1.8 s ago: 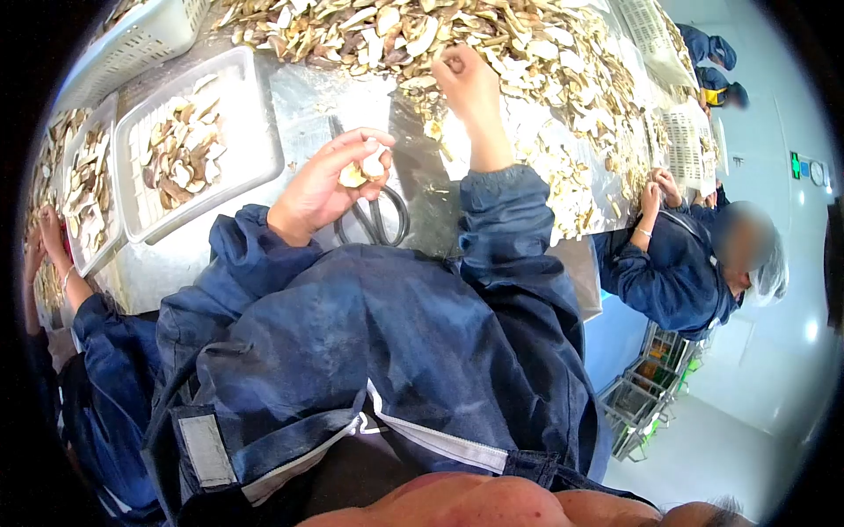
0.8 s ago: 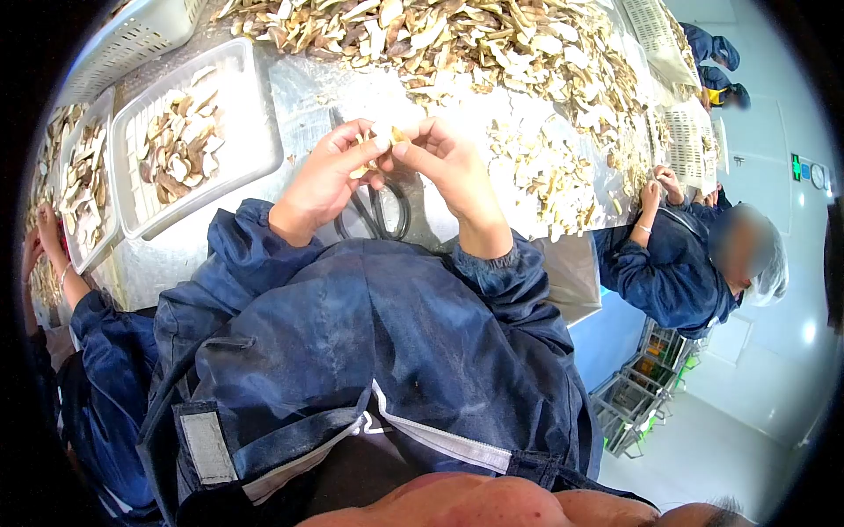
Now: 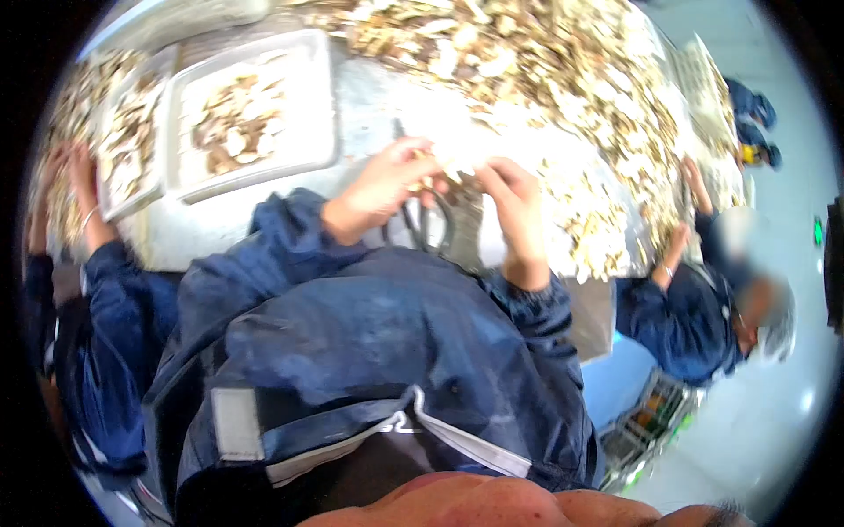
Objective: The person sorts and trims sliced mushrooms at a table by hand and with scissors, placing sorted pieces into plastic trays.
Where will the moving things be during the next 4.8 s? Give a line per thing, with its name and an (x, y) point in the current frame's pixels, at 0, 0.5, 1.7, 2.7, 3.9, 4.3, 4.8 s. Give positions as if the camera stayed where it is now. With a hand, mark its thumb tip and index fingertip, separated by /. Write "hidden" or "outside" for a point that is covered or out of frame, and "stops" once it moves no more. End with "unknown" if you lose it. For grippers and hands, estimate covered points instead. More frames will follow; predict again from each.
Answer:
handful of mushroom slices: hidden hidden hidden (433, 189) (435, 176) (423, 177) (420, 174)
left hand: (441, 159)/(446, 154) (447, 173)/(452, 176) (312, 77)/(298, 41) (438, 164)/(452, 166) (432, 140)/(461, 155) (426, 139)/(452, 156) (422, 137)/(447, 152)
right hand: (478, 166)/(471, 168) (459, 171)/(458, 169) (512, 131)/(512, 121) (504, 157)/(509, 165) (511, 161)/(513, 162) (513, 140)/(524, 142) (480, 125)/(492, 117)

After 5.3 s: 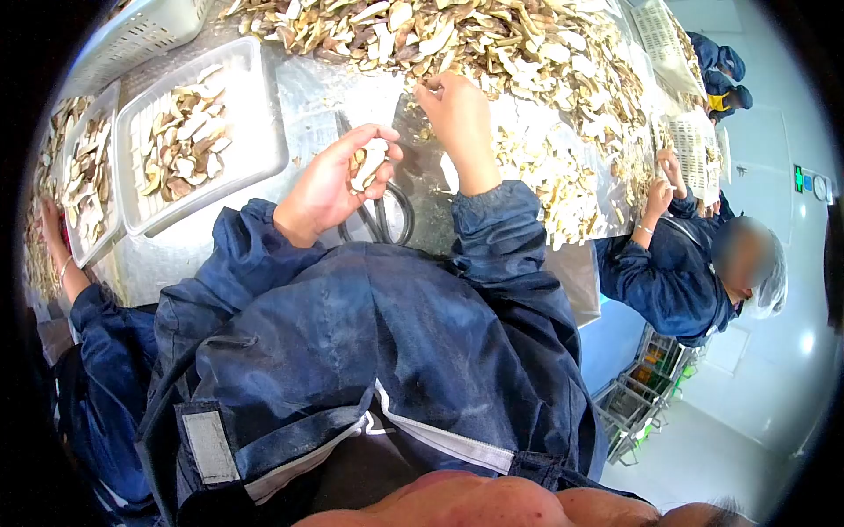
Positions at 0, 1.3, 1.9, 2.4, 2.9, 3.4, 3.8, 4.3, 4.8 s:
small tan mushroom piece: hidden hidden hidden hidden hidden hidden (439, 125) (407, 149) (415, 152)
left hand: (367, 128)/(393, 137) (362, 125)/(385, 135) (362, 123)/(379, 141) (359, 122)/(379, 136) (363, 128)/(384, 134) (368, 131)/(382, 138) (367, 131)/(381, 139) (398, 154)/(403, 154) (400, 151)/(405, 156)
right hand: (419, 89)/(429, 85) (402, 107)/(405, 90) (451, 67)/(465, 74) (434, 126)/(429, 135) (450, 104)/(462, 94) (445, 127)/(452, 121) (441, 131)/(447, 126) (410, 158)/(401, 149) (426, 150)/(415, 147)

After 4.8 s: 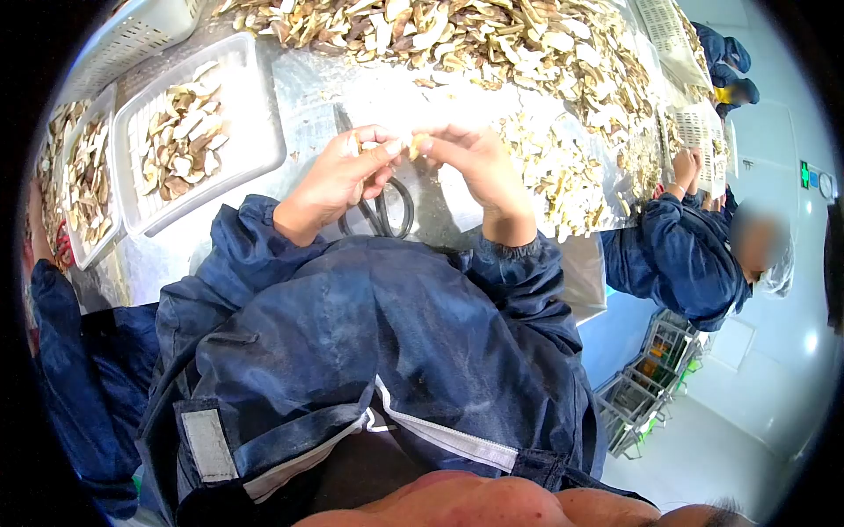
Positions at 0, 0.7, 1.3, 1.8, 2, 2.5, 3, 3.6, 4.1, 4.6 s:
handful of mushroom slices: (364, 158) (354, 166) (363, 169) (359, 173) (359, 173) (359, 176) (366, 171) stops
small pale mushroom piece: hidden hidden (457, 126) (450, 127) (413, 142) (406, 152) hidden hidden hidden hidden
small brown mushroom piece: hidden (421, 82) (421, 82) (421, 82) (421, 82) (421, 82) (424, 83) (424, 99) hidden hidden
left hand: (399, 143)/(404, 148) (386, 137)/(391, 138) (377, 133)/(386, 143) (384, 138)/(392, 139) (388, 141)/(397, 134) (396, 148)/(397, 148) (373, 126)/(390, 143) (361, 119)/(382, 134) stops
right hand: (425, 141)/(414, 139) (452, 91)/(458, 89) (454, 133)/(467, 123) (450, 139)/(453, 132) (430, 145)/(425, 144) (410, 153)/(408, 158) (434, 88)/(438, 82) (427, 105)/(415, 107) (451, 71)/(463, 63) (457, 95)/(457, 89)

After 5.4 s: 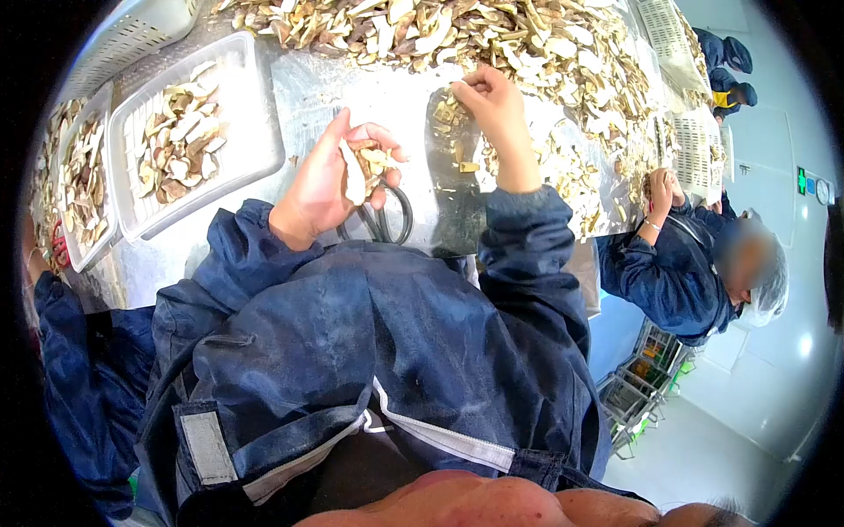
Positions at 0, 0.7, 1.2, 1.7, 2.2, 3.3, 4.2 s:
handful of mushroom slices: (364, 169) (364, 175) (366, 172) (361, 176) (359, 185) stops
yellowish mushroom slice: hidden hidden (424, 67) (442, 99) (397, 129) (395, 145) (390, 152)
left hand: (352, 115)/(390, 140) (360, 124)/(385, 141) (354, 119)/(386, 133) (360, 127)/(386, 140) (378, 140)/(390, 128) (387, 142)/(394, 147) (373, 137)/(389, 142)
right hand: (454, 86)/(460, 85) (442, 74)/(450, 64) (420, 73)/(438, 65) (439, 101)/(445, 97) (410, 125)/(408, 131) (402, 141)/(399, 141) (399, 157)/(410, 142)

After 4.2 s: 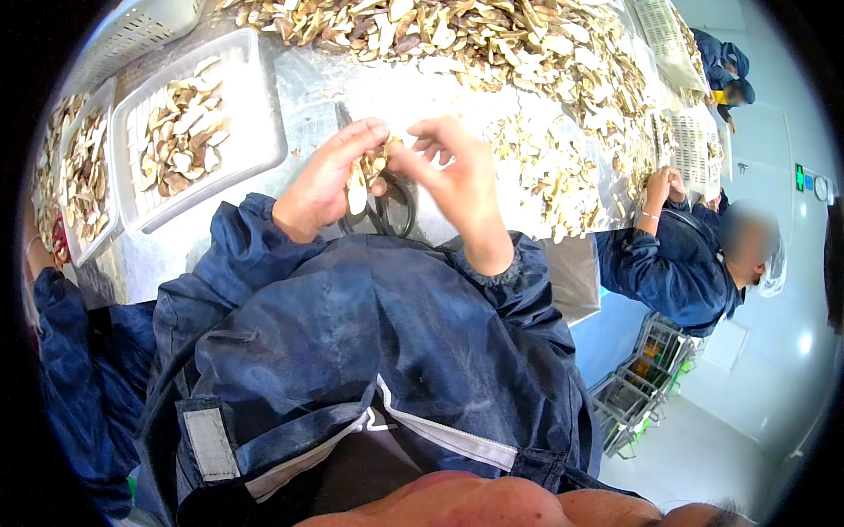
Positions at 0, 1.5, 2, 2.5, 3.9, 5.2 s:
black-handled metal scissors: (369, 192) (369, 192) (370, 185) (417, 178) (410, 194) (389, 195)
white mushroom slice: hidden (449, 100) (341, 136) (354, 123) (362, 159) (334, 157)
left hand: (376, 128)/(390, 134) (217, 73)/(176, 43) (347, 111)/(352, 122) (360, 127)/(360, 141) (368, 149)/(375, 159) (342, 140)/(347, 146)
right hand: (401, 148)/(412, 134) (439, 112)/(443, 111) (368, 212)/(386, 190) (435, 203)/(445, 159) (398, 209)/(412, 185) (550, 162)/(553, 158)

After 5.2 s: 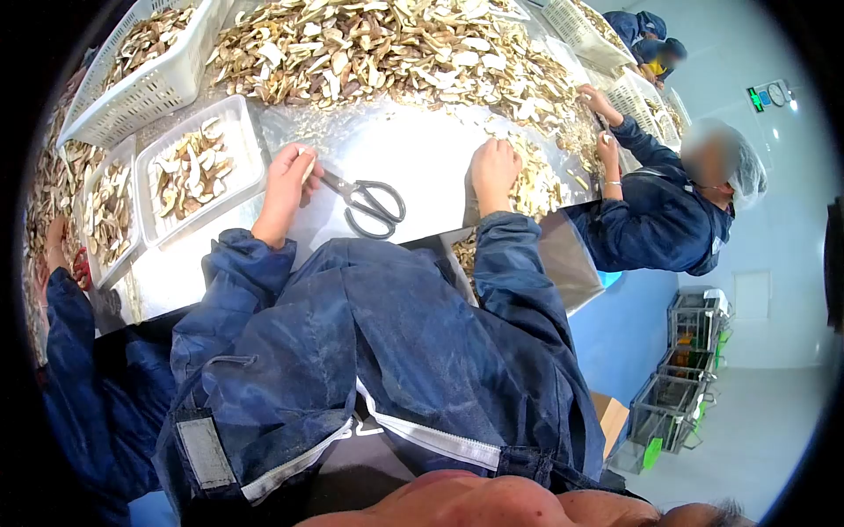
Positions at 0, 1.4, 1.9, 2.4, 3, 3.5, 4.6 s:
white mushroom slice: (307, 165) (338, 141) (324, 139) stops
left hand: (311, 150)/(316, 157) (345, 142)/(347, 134) (332, 136)/(335, 128) (336, 139)/(339, 131) (337, 141)/(341, 135) stops
right hand: (488, 149)/(490, 146) (432, 104)/(434, 94) (380, 108)/(398, 104) (375, 134)/(373, 141) (410, 134)/(416, 127) (412, 134)/(413, 130) (413, 136)/(422, 133)

